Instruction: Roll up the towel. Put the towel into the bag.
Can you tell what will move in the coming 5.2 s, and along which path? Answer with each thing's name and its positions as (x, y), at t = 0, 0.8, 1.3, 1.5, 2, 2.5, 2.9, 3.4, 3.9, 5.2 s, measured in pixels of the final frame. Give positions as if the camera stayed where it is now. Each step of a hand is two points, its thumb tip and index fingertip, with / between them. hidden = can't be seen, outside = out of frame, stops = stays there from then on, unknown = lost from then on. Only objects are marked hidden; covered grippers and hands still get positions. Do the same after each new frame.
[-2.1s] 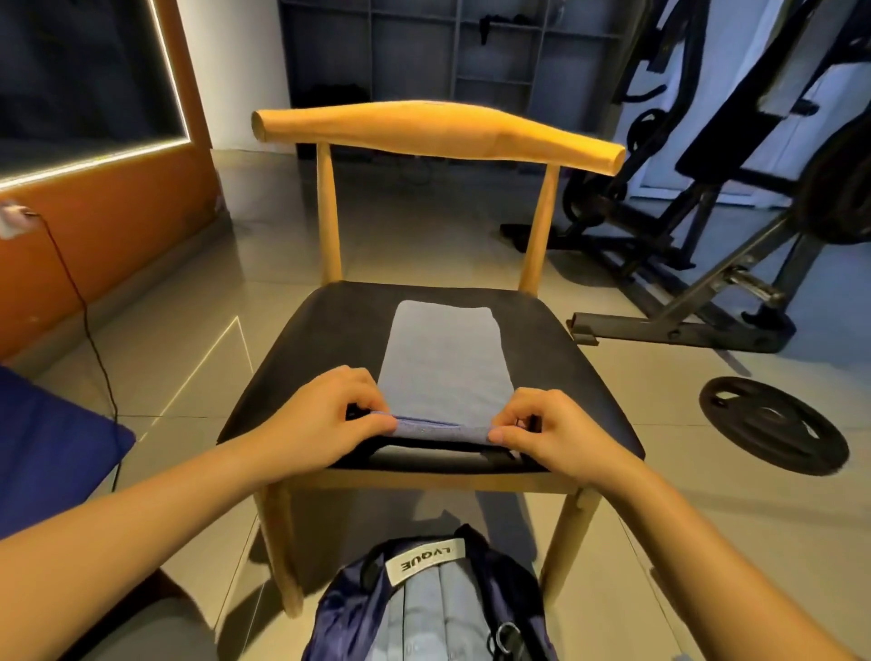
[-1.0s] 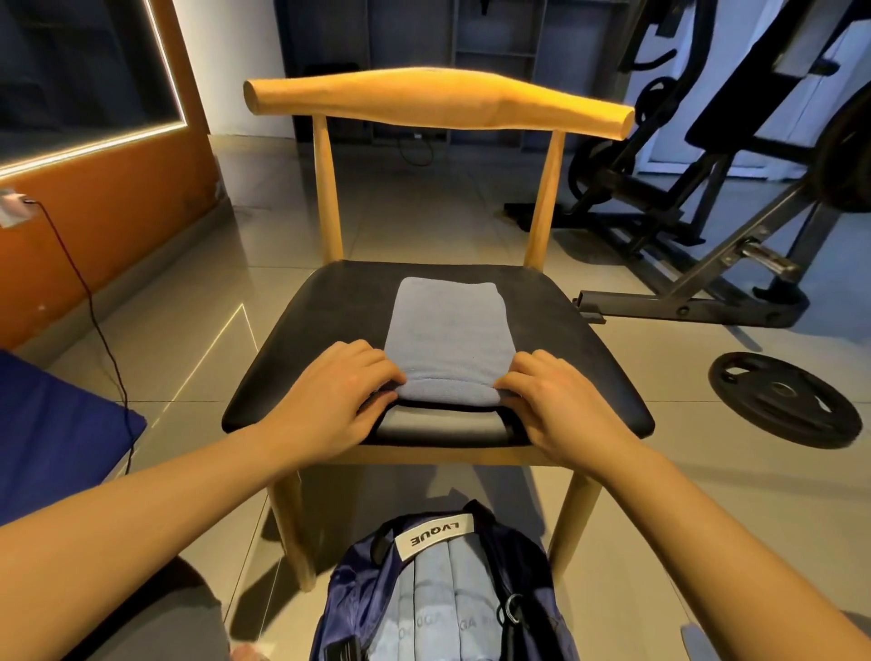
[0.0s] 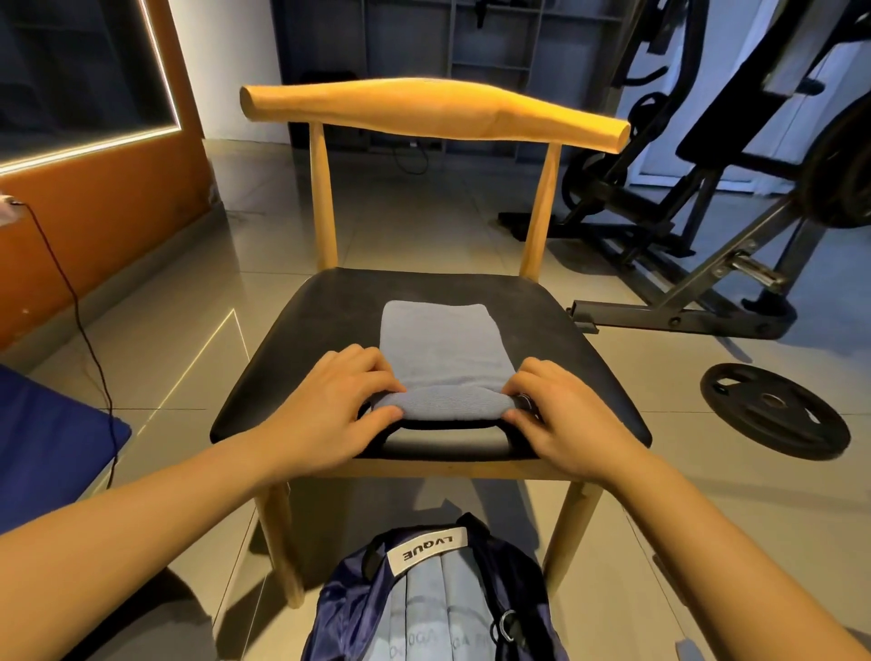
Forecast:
light blue towel: (444, 365) (443, 367) (438, 368) (441, 366) (432, 365) (442, 356) (444, 346) (434, 335) (437, 344) (451, 647)
left hand: (404, 404)/(404, 396) (406, 369)/(396, 371) (406, 374)/(400, 386) (421, 397)/(419, 365) (420, 344)/(414, 362) (417, 340)/(420, 352) (425, 329)/(423, 338) (425, 303)/(406, 332) (446, 314)/(399, 354) (416, 561)/(391, 554)
right hand: (501, 409)/(503, 402) (483, 405)/(473, 389) (471, 404)/(466, 384) (469, 383)/(463, 376) (469, 387)/(468, 387) (466, 381)/(463, 344) (462, 358)/(461, 327) (469, 320)/(459, 326) (474, 331)/(467, 315) (455, 643)/(465, 618)

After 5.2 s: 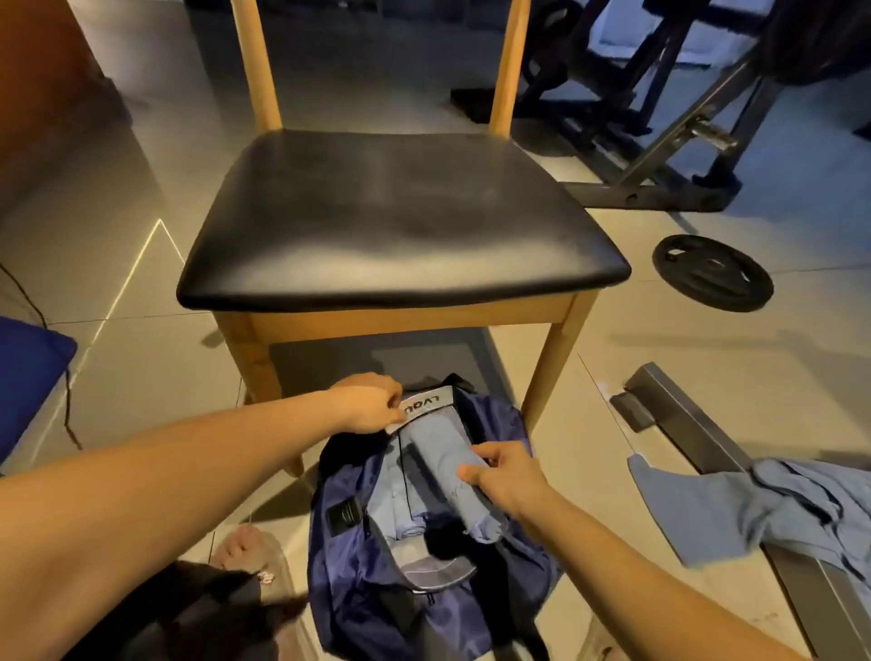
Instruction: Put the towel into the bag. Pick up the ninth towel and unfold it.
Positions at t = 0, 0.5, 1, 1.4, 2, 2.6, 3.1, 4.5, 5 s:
light blue towel: (453, 470) (395, 472) (390, 464) (387, 460) (390, 475) (396, 494) hidden hidden hidden
light blue towel: (762, 507) (762, 507) (762, 507) (762, 507) (762, 507) (762, 507) (762, 507) (781, 413) (768, 346)
left hand: (412, 414)/(386, 412) (370, 428)/(355, 422) (377, 384)/(368, 392) (384, 403)/(369, 418) (381, 424)/(380, 419) (435, 424)/(438, 406) (655, 502)/(652, 487) (768, 356)/(767, 366) (768, 275)/(756, 208)
right hand: (455, 469)/(461, 453) (399, 479)/(417, 462) (398, 469)/(413, 454) (389, 462)/(400, 468) (397, 488)/(407, 478) (492, 489)/(491, 504) (755, 555)/(761, 559) outside outside

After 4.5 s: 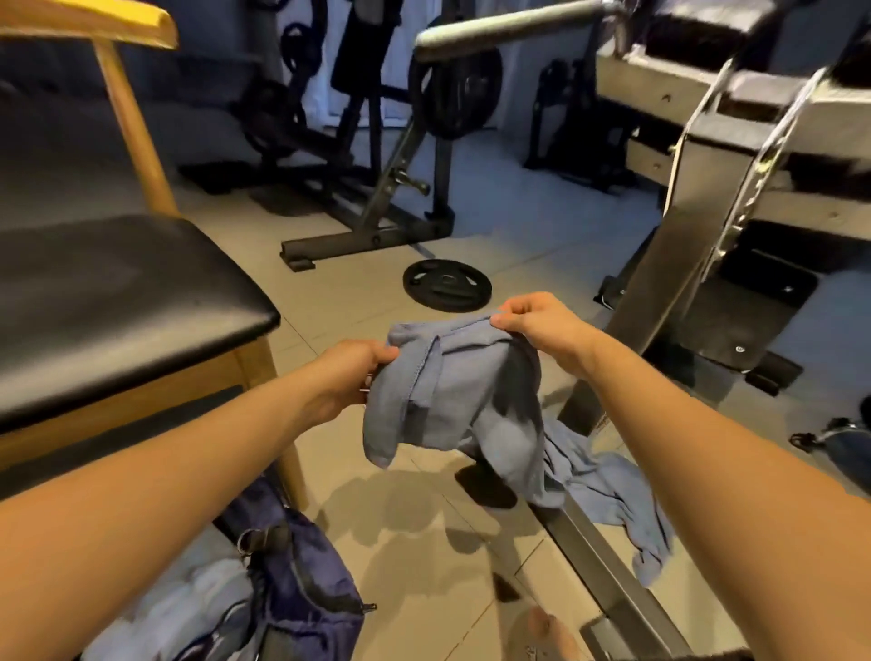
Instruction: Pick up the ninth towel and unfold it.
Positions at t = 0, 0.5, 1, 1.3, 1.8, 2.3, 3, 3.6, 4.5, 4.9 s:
light blue towel: (463, 388) (364, 350) outside (63, 305) (132, 331) (17, 176) (61, 286) (100, 281) (79, 305) (68, 312)
left hand: (400, 355)/(404, 363) (260, 309)/(265, 254) outside outside outside outside outside (36, 318)/(27, 317) outside outside
right hand: (491, 322)/(498, 334) (293, 163)/(296, 188) outside (23, 201)/(34, 204) (103, 226)/(108, 236) outside (181, 269)/(195, 269) (141, 220)/(134, 227) (222, 255)/(231, 267) (205, 248)/(192, 243)

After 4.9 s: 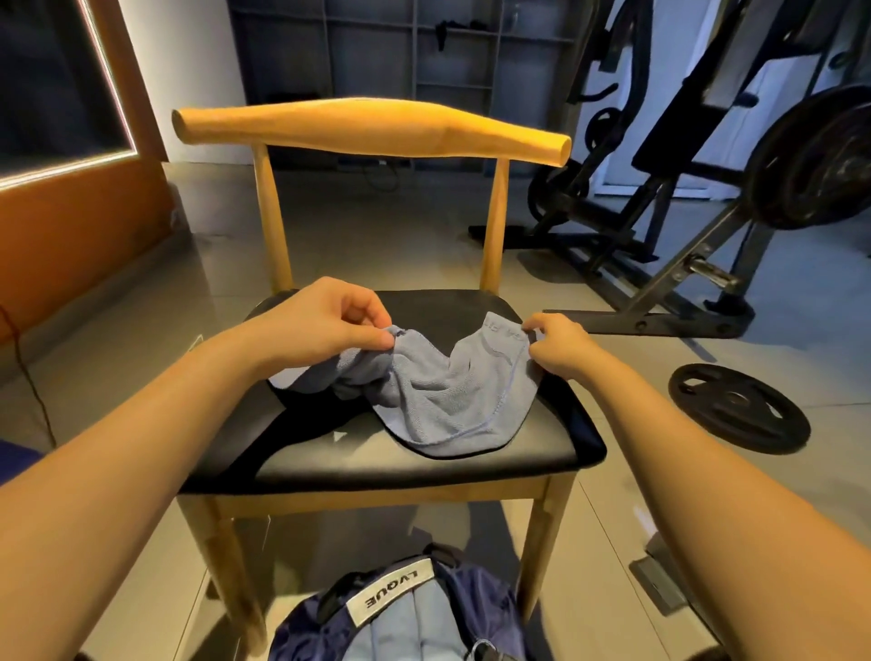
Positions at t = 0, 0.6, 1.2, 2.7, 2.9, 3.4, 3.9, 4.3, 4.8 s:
light blue towel: (429, 386) (433, 347) (429, 346) (438, 369) (438, 371) (474, 346) (484, 357) (488, 357) (489, 336)
left hand: (393, 340)/(387, 340) (280, 195)/(288, 188) (392, 238)/(387, 238) (417, 261)/(439, 263) (423, 270)/(441, 272) (411, 363)/(408, 359) (447, 394)/(452, 389) (515, 417)/(471, 428) (420, 360)/(414, 363)
right hand: (534, 345)/(520, 334) (583, 207)/(578, 221) (458, 257)/(439, 246) (427, 247)/(441, 250) (427, 250)/(435, 255) (535, 225)/(524, 230) (588, 300)/(575, 300) (586, 305)/(578, 306) (603, 273)/(597, 271)

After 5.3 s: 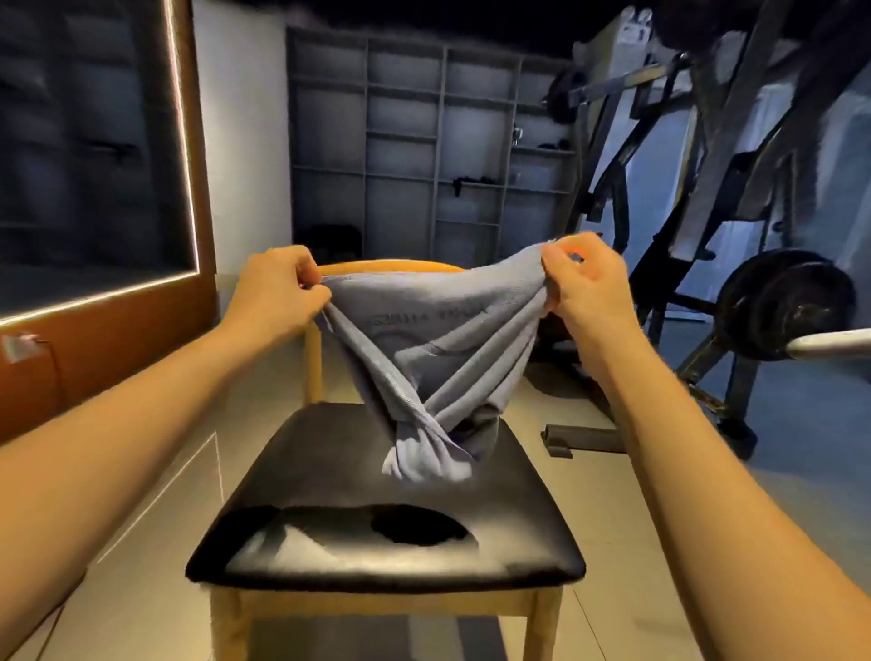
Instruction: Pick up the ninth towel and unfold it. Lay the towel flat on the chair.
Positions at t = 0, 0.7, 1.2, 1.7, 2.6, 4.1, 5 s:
light blue towel: (433, 354) (423, 358) (408, 351) (415, 376) (393, 562) (391, 570) (394, 552)
left hand: (322, 288)/(318, 286) (275, 270)/(289, 256) (260, 277)/(274, 273) (308, 294)/(323, 289) (275, 642)/(274, 651) (394, 436)/(391, 443) (358, 414)/(357, 418)
right hand: (551, 247)/(546, 260) (486, 268)/(502, 294) (543, 249)/(534, 255) (522, 308)/(522, 305) (501, 609)/(504, 623) (421, 461)/(426, 479) (403, 451)/(416, 450)

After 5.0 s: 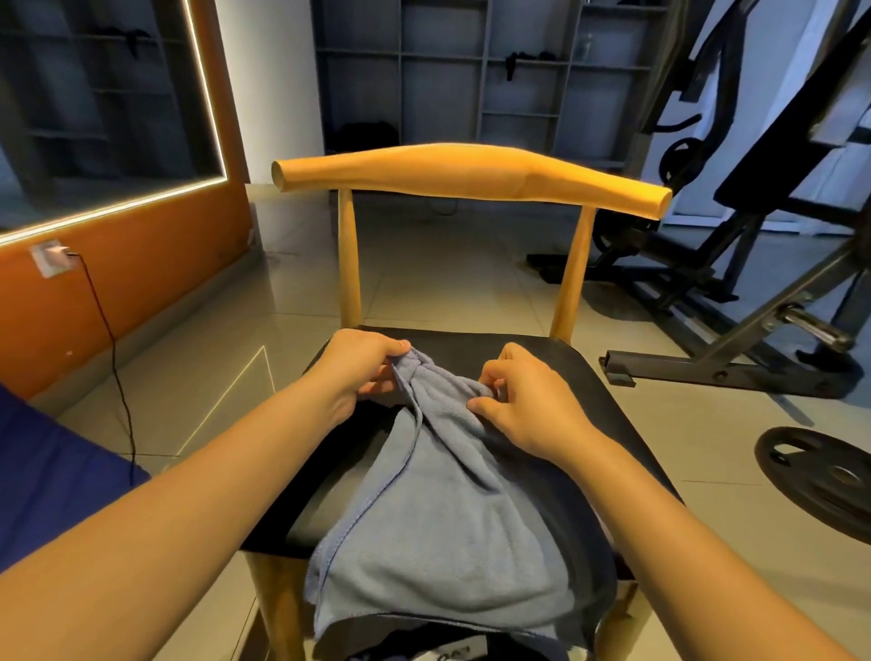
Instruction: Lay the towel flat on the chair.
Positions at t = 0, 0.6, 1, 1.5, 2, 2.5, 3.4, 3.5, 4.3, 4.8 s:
light blue towel: (456, 518) (456, 491) (457, 480) (446, 504) (445, 513) (455, 517) (434, 514) (435, 513) (465, 512) (463, 510)
left hand: (406, 347)/(405, 352) (374, 309)/(383, 316) (375, 322)/(371, 319) (444, 357)/(437, 354) (466, 392)/(466, 399) (469, 392)/(456, 388) (445, 427)/(441, 432) (447, 429)/(443, 434) (513, 401)/(514, 407) (509, 389)/(512, 394)
right hand: (465, 397)/(483, 396) (508, 357)/(524, 367) (516, 353)/(531, 360) (536, 392)/(524, 378) (552, 406)/(537, 401) (508, 411)/(513, 424) (487, 432)/(497, 433) (483, 431)/(496, 432) (549, 414)/(549, 399) (540, 384)/(548, 389)

